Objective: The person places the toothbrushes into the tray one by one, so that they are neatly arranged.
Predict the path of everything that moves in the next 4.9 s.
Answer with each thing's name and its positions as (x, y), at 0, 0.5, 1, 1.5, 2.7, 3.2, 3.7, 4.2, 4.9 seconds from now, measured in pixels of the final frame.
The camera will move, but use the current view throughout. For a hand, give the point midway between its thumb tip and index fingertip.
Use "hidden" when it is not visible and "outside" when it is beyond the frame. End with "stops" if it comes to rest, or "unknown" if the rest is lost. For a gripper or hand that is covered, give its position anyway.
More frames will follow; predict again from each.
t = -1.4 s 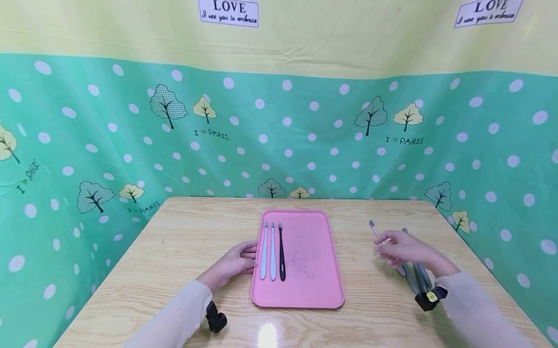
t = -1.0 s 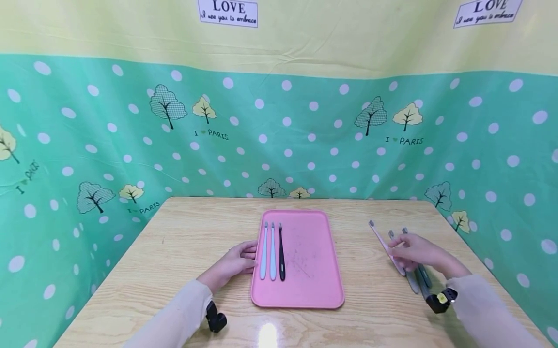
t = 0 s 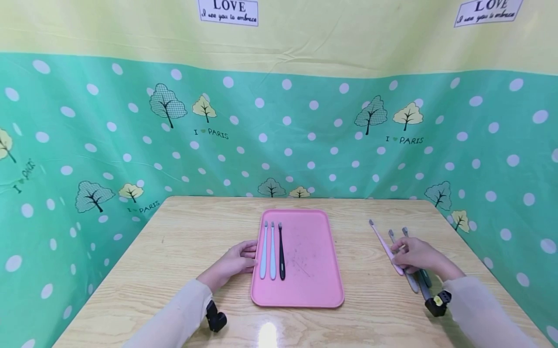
pale pink toothbrush: (385, 246) (383, 246) (382, 246) (380, 246) (352, 241) (333, 245) (315, 244) (301, 249) (294, 251)
right hand: (392, 258) (389, 260) (388, 262) (385, 261) (355, 258) (335, 260) (316, 260) (300, 265) (292, 267)

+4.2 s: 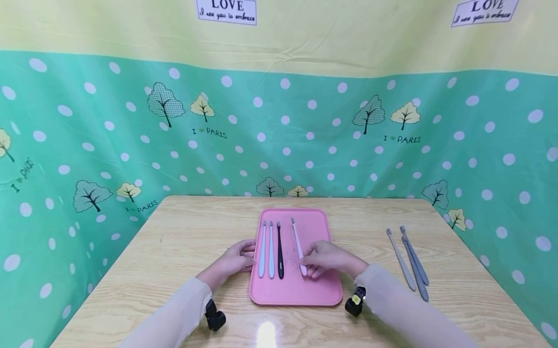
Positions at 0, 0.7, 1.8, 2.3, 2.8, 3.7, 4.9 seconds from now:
right hand: (299, 264) (290, 266) (287, 265) (287, 264) (287, 264) (309, 256) (369, 253)

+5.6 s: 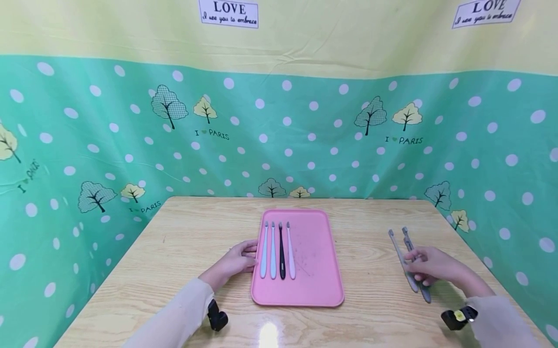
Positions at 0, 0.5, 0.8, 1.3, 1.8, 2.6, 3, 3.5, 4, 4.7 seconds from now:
light gray toothbrush: (402, 259) (403, 260) (403, 261) (397, 257) (389, 257) (378, 250) (362, 247) (342, 244) (325, 248) (304, 248)
right hand: (405, 266) (407, 269) (404, 268) (401, 270) (396, 275) (381, 266) (364, 262) (344, 259) (326, 264) (304, 266)

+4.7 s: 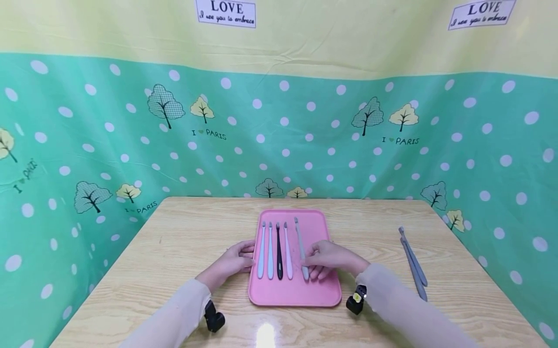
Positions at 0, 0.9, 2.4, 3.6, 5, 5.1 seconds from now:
right hand: (301, 266) (296, 268) (294, 261) (315, 253) (402, 264) (406, 266)

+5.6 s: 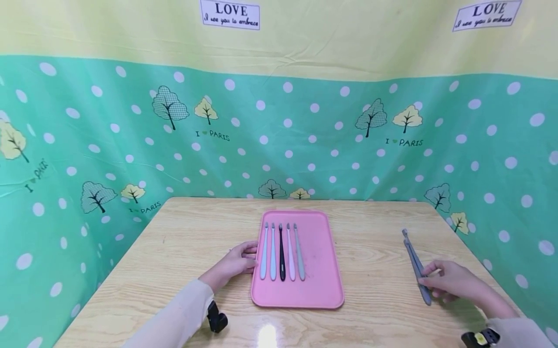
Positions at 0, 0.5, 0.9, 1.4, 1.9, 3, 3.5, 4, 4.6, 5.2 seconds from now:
dark gray toothbrush: (418, 273) (417, 273) (415, 272) (412, 271) (409, 271) (386, 264) (368, 259) (343, 252) (322, 251) (308, 252)
right hand: (421, 280) (421, 286) (418, 285) (416, 283) (412, 285) (389, 279) (368, 273) (344, 265) (321, 267) (308, 269)

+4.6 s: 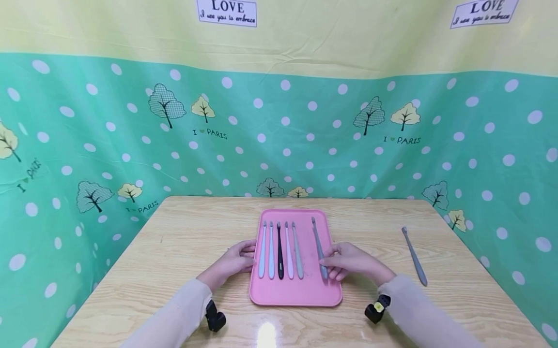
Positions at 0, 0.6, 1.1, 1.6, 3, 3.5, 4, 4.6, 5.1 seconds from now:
dark gray toothbrush: (320, 249) (307, 250) stops
right hand: (320, 265) (307, 268) (304, 268) (304, 265) (305, 260) (316, 257) (339, 256) (382, 251) (413, 258)

